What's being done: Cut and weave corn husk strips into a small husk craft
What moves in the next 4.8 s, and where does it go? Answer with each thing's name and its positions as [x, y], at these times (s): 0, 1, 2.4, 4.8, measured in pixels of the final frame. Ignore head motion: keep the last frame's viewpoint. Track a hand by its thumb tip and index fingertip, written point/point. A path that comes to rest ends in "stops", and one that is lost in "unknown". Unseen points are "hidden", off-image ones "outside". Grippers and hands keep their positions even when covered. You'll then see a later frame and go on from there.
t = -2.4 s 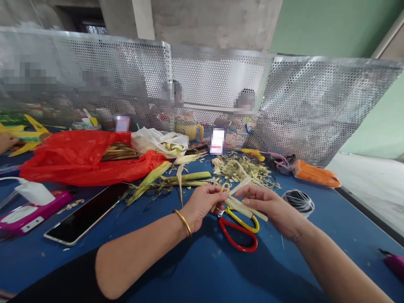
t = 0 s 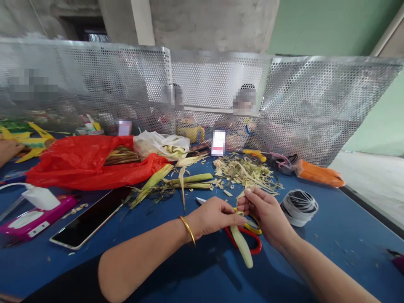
pale corn husk strip weaving: [237, 219] [229, 206] [228, 197] [234, 184]
left hand: [247, 222]/[235, 232] [239, 203]/[229, 211] [234, 193]/[234, 200] [239, 182]/[237, 187]
right hand: [243, 190]/[243, 199] [240, 198]/[239, 202] [225, 238]/[219, 239] [239, 165]/[240, 174]

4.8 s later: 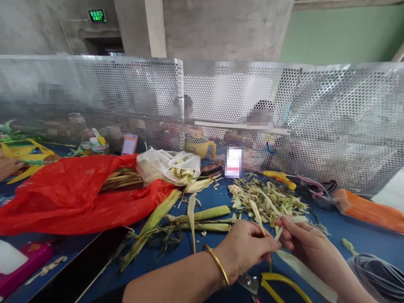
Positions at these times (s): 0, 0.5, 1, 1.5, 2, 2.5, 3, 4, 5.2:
pale corn husk strip weaving: [273, 245] [281, 258] [279, 250] [278, 246] [268, 236] [262, 218] [260, 217] [259, 220] [275, 252]
left hand: [281, 244]/[278, 252] [292, 255]/[288, 267] [291, 260]/[290, 275] [287, 260]/[285, 272] [277, 229]/[276, 244] [277, 224]/[272, 227] [269, 220]/[268, 221] [268, 210]/[266, 225] [286, 253]/[280, 266]
right hand: [278, 215]/[276, 224] [288, 214]/[284, 209] [273, 229]/[280, 244] [277, 225]/[276, 234] [283, 222]/[283, 228] [266, 255]/[257, 253] [276, 261]/[258, 247] [273, 234]/[280, 259] [292, 214]/[292, 202]

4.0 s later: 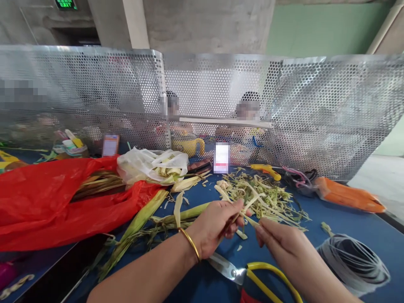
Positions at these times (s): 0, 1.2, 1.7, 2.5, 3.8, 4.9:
pale corn husk strip weaving: [243, 213] [258, 243] [265, 241] [251, 230] [234, 268] outside
left hand: [250, 202]/[249, 217] [268, 243]/[263, 256] [273, 260]/[275, 274] [263, 223]/[257, 238] [244, 262]/[245, 266] outside
right hand: [256, 225]/[263, 249] [273, 205]/[274, 193] [260, 222]/[269, 240] [259, 219]/[260, 232] outside [267, 284]/[265, 288]

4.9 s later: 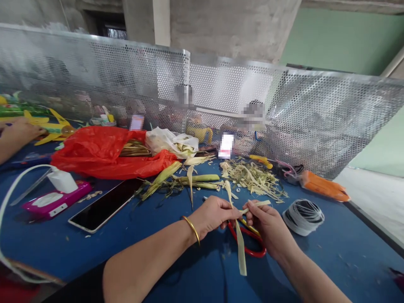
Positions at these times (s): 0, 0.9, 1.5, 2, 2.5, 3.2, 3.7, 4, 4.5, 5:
pale corn husk strip weaving: [237, 217] [231, 201] [247, 191] [234, 200] [232, 203] [230, 204] [241, 230] [241, 232] [235, 211] [233, 209]
left hand: [248, 215]/[241, 224] [239, 200]/[236, 199] [227, 189]/[231, 189] [239, 198]/[239, 202] [238, 204]/[239, 202] [235, 203]/[233, 205] [251, 225]/[241, 240] [245, 230]/[241, 242] [240, 216]/[242, 215] [245, 211]/[241, 209]
right hand: [246, 201]/[244, 210] [240, 208]/[240, 207] [251, 201]/[247, 210] [241, 209]/[244, 224] [242, 209]/[244, 219] [237, 215]/[249, 231] [245, 203]/[242, 210] [249, 202]/[250, 211] [243, 212]/[240, 215] [236, 219]/[231, 220]

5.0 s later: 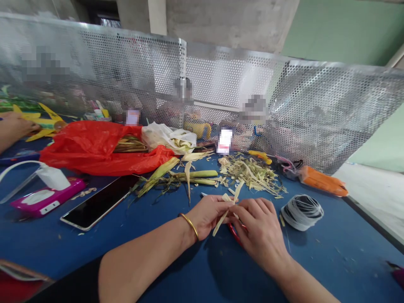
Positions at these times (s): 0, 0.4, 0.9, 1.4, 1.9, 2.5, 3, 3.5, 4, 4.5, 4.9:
pale corn husk strip weaving: [231, 205] [235, 204] [232, 201] [236, 205] [241, 209] [234, 205] [240, 205] [238, 206] [238, 209] stops
left hand: [243, 207]/[239, 206] [245, 211]/[242, 208] [239, 204]/[235, 200] [240, 208]/[238, 208] [245, 214]/[242, 216] [233, 204]/[230, 198] [238, 211]/[233, 204] [238, 210]/[234, 204] [239, 212]/[233, 205] [248, 212]/[239, 211] [240, 212]/[244, 213]
right hand: [234, 216]/[229, 216] [235, 213]/[233, 219] [237, 204]/[239, 212] [242, 206]/[235, 210] [244, 204]/[247, 215] [241, 210]/[235, 209] [244, 199]/[245, 208] [241, 199]/[242, 208] [237, 209]/[241, 215] [237, 209]/[241, 215] [239, 210]/[245, 217]

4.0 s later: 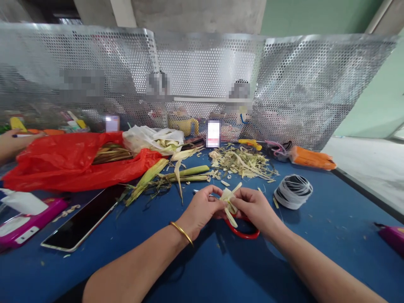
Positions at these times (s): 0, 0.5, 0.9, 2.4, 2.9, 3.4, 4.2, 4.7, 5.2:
pale corn husk strip weaving: [229, 200] [229, 200] [229, 201] [230, 203] [234, 214] [240, 216] [232, 207] [219, 192] [222, 190]
left hand: [230, 203]/[225, 197] [238, 202]/[231, 202] [232, 203]/[236, 203] [234, 205]/[236, 208] [237, 217]/[237, 222] [248, 228]/[243, 230] [243, 210]/[236, 219] [233, 198]/[225, 206] [235, 197]/[230, 200]
right hand: [228, 200]/[234, 206] [228, 200]/[233, 206] [231, 200]/[238, 207] [230, 199]/[237, 197] [231, 198]/[235, 204] [237, 189]/[239, 196] [231, 191]/[238, 200] [221, 218]/[217, 217] [226, 207]/[226, 213]

